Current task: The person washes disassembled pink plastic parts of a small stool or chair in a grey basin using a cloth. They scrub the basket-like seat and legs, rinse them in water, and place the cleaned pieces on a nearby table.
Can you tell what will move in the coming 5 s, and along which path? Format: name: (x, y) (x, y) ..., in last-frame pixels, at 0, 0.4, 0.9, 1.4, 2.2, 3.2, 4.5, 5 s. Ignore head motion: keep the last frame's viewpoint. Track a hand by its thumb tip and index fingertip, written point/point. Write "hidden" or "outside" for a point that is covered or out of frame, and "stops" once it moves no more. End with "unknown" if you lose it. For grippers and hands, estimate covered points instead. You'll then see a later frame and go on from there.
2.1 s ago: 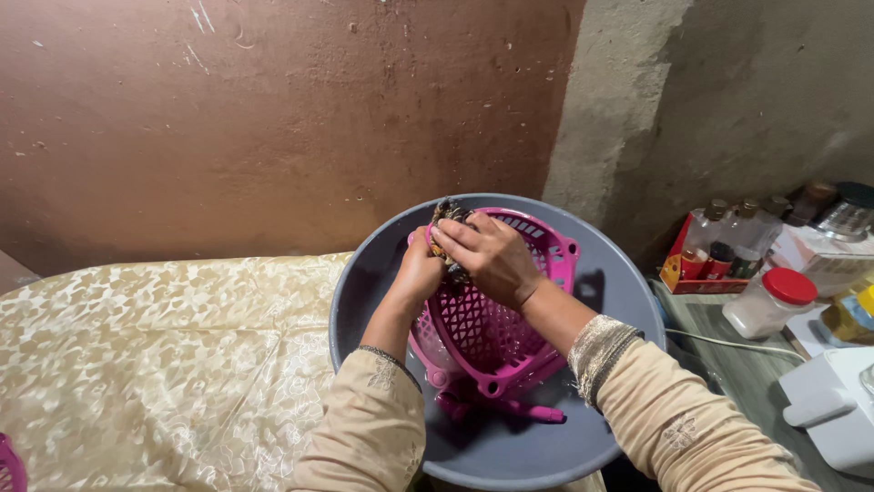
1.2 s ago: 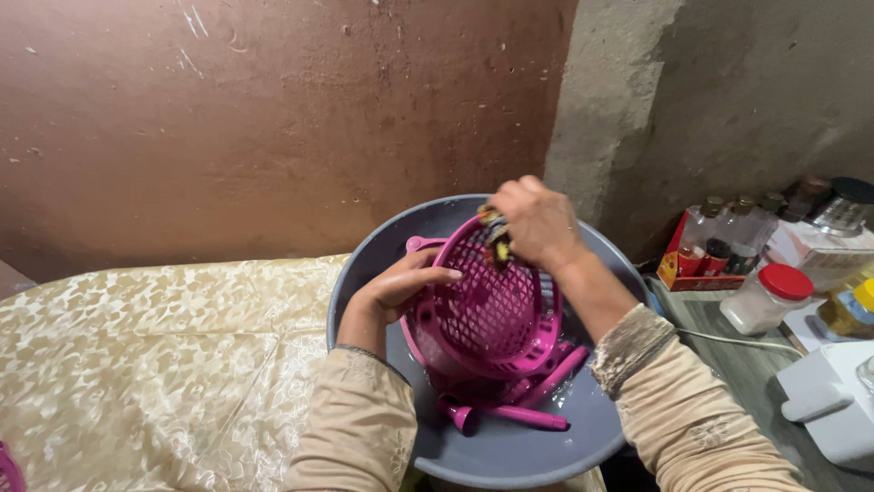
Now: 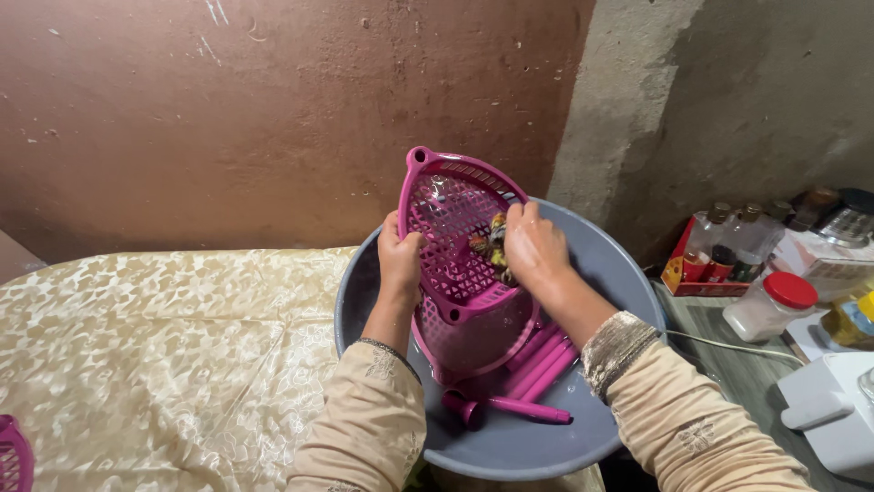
magenta perforated plastic basket: (462, 232) (455, 220) (433, 200) (440, 211) (478, 248) (470, 235) (443, 220) (466, 219)
dark and yellow patterned cloth: (494, 246) (462, 267) (503, 306) (509, 339) (446, 292) (433, 269) (551, 241) (501, 329)
left hand: (421, 238)/(417, 215) (407, 230)/(401, 204) (390, 219)/(373, 196) (391, 219)/(385, 208) (406, 226)/(425, 223) (397, 217)/(412, 209) (376, 224)/(382, 213) (393, 224)/(411, 222)
right hand: (516, 229)/(521, 216) (448, 265)/(469, 243) (500, 292)/(497, 271) (493, 343)/(492, 323) (470, 315)/(441, 299) (437, 297)/(436, 253) (550, 227)/(558, 221) (523, 262)/(507, 234)

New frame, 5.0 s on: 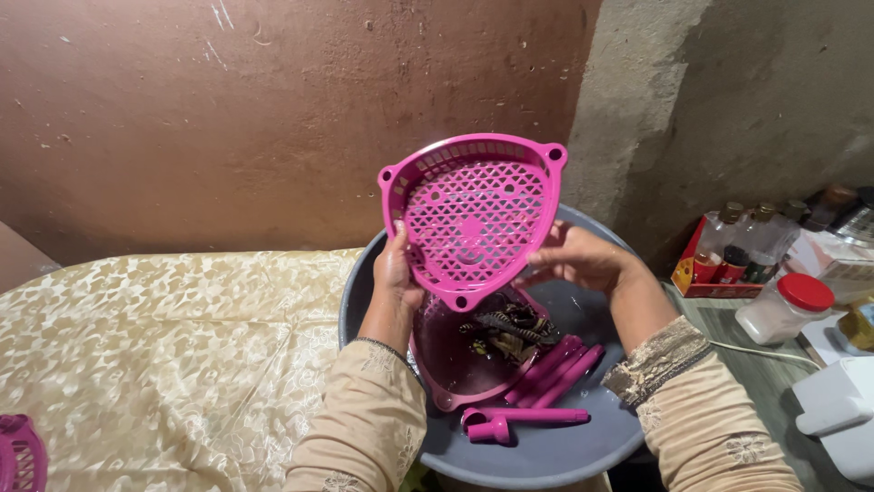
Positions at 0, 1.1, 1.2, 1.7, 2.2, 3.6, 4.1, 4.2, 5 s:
magenta perforated plastic basket: (472, 219) (455, 213) (456, 228) (456, 248) (479, 262) (486, 268) (469, 264) (455, 255) (474, 286)
dark and yellow patterned cloth: (509, 332) (509, 332) (497, 321) (546, 252) (440, 273) (525, 215) (520, 240) (520, 300) (464, 213)
left hand: (399, 224)/(418, 222) (417, 214)/(421, 197) (400, 211)/(409, 196) (397, 213)/(414, 212) (381, 211)/(445, 221) (458, 225)/(466, 227) (458, 228)/(450, 231) (438, 221)/(430, 226) (483, 255)/(464, 215)
right hand: (528, 261)/(513, 233) (508, 282)/(508, 271) (485, 362)/(500, 338) (537, 242)/(531, 229) (452, 308)/(438, 277) (531, 225)/(521, 198) (520, 236)/(528, 213) (508, 284)/(522, 257) (494, 233)/(475, 205)

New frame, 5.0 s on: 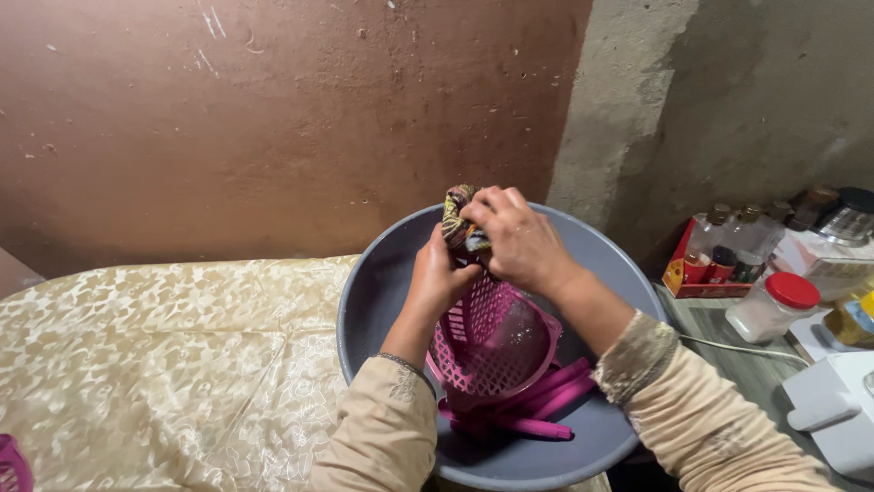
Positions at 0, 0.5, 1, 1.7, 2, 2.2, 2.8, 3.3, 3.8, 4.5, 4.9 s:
magenta perforated plastic basket: (471, 294) (477, 294) (479, 294) (439, 276) (441, 247) (457, 256) (482, 264) (483, 274) (475, 285) (443, 269) (447, 287)
dark and yellow patterned cloth: (463, 223) (487, 236) (550, 258) (516, 313) (524, 246) (540, 240) (565, 236) (535, 210) (500, 214) (513, 318) (459, 262)
left hand: (480, 263)/(460, 223) (477, 266)/(464, 226) (442, 262)/(442, 249) (401, 238)/(369, 224) (382, 230)/(380, 232) (393, 231)/(387, 228) (446, 276)/(418, 258) (475, 266)/(447, 237) (474, 257)/(445, 232) (413, 224)/(388, 235) (423, 227)/(410, 237)
right hand: (491, 241)/(471, 213) (488, 217)/(484, 202) (542, 239)/(545, 214) (504, 303)/(512, 297) (536, 246)/(535, 234) (546, 229)/(547, 217) (561, 235)/(551, 209) (544, 211)/(541, 183) (497, 233)/(498, 211) (496, 290)/(505, 286) (470, 300)/(457, 250)

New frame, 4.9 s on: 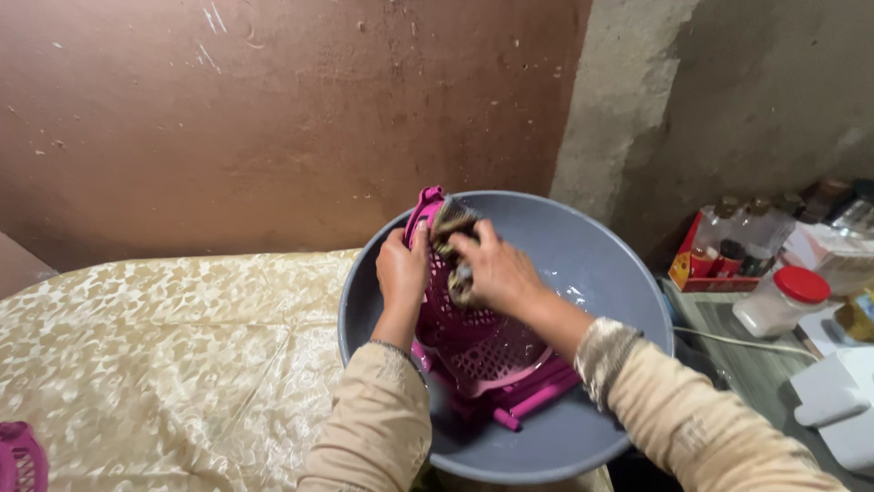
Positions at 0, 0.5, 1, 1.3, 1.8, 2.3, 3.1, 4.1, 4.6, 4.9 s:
magenta perforated plastic basket: (448, 280) (455, 267) (447, 226) (487, 215) (454, 264) (427, 231) (454, 246) (463, 254) (474, 254) (463, 258)
dark and yellow patterned cloth: (456, 253) (475, 318) (512, 333) (512, 333) (512, 333) (488, 320) (481, 237) (486, 258) (461, 305) (540, 253)
left hand: (425, 221)/(411, 231) (418, 220)/(404, 233) (366, 208)/(388, 218) (407, 220)/(412, 226) (400, 246)/(412, 238) (373, 229)/(366, 200) (407, 227)/(403, 210) (415, 231)/(417, 218) (423, 224)/(427, 214) (427, 225)/(427, 213)
right hand: (471, 293)/(458, 243) (493, 323)/(465, 306) (528, 257)/(519, 248) (556, 202)/(551, 183) (495, 296)/(500, 287) (496, 370)/(467, 329) (509, 262)/(492, 248) (487, 275)/(485, 268) (472, 325)/(457, 319) (509, 283)/(511, 282)

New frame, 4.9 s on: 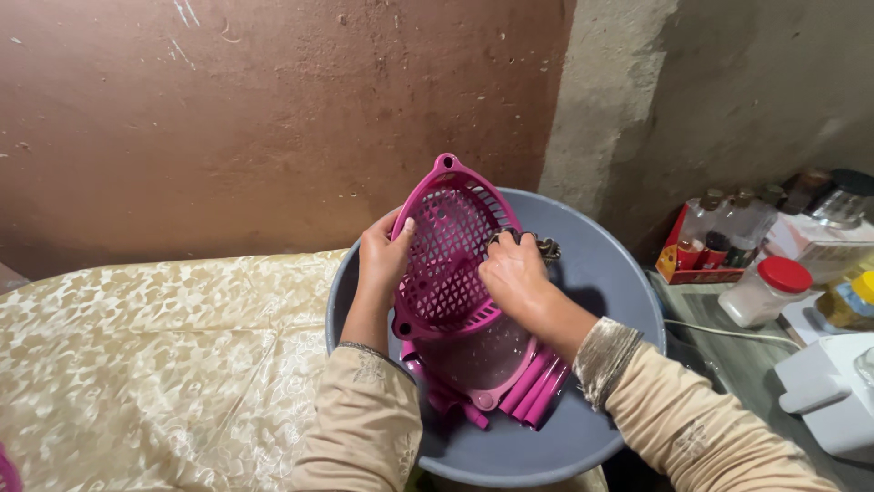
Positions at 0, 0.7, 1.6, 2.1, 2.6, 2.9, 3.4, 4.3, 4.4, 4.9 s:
magenta perforated plastic basket: (451, 253) (467, 296) (465, 254) (474, 311) (481, 319) (468, 282) (463, 231) (509, 244) (507, 241) (515, 250)
dark and yellow patterned cloth: (526, 247) (586, 349) stops
light pink perforated plastic basket: (478, 350) (478, 350) (483, 343) (542, 248) (550, 244) (565, 243) (510, 309) stops
left hand: (413, 221)/(412, 208) (399, 259)/(401, 259) (403, 241)/(391, 245) (418, 299)/(408, 293) (420, 293)/(412, 289) (414, 242)/(413, 232) (408, 213)/(409, 195) (430, 277)/(426, 207) (416, 279)/(403, 229) (416, 267)/(401, 245)
right hand: (498, 277)/(499, 276) (535, 284)/(556, 271) (526, 246)/(518, 257) (586, 213)/(601, 198) (569, 207)/(582, 191) (554, 197)/(568, 168) (505, 216)/(508, 188) (562, 209)/(556, 200) (569, 208)/(564, 192) (567, 216)/(561, 197)

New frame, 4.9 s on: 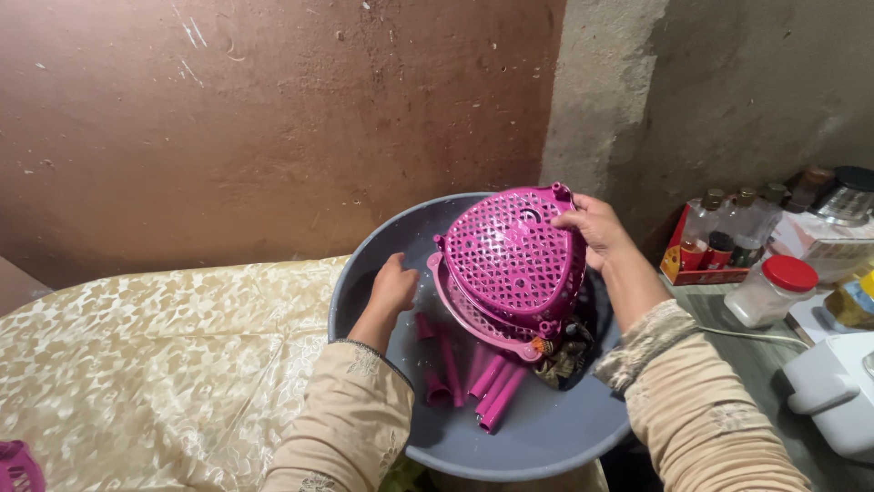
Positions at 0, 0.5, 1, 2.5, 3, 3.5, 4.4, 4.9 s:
magenta perforated plastic basket: (511, 257) (512, 171) (480, 233) (489, 239) (461, 198) (441, 159) (392, 193) (413, 296)
left hand: (414, 275)/(400, 255) (400, 259)/(394, 246) (359, 231)/(374, 245) (376, 227)/(385, 246) (413, 224)/(399, 207) (380, 210)/(379, 189) (362, 222)/(353, 218) (376, 293)/(377, 294)
right hand: (560, 223)/(554, 204) (535, 212)/(555, 177) (493, 299)/(479, 289) (542, 203)/(542, 204) (565, 163)/(530, 186) (555, 162)/(514, 194) (488, 203)/(491, 170) (417, 268)/(414, 248)

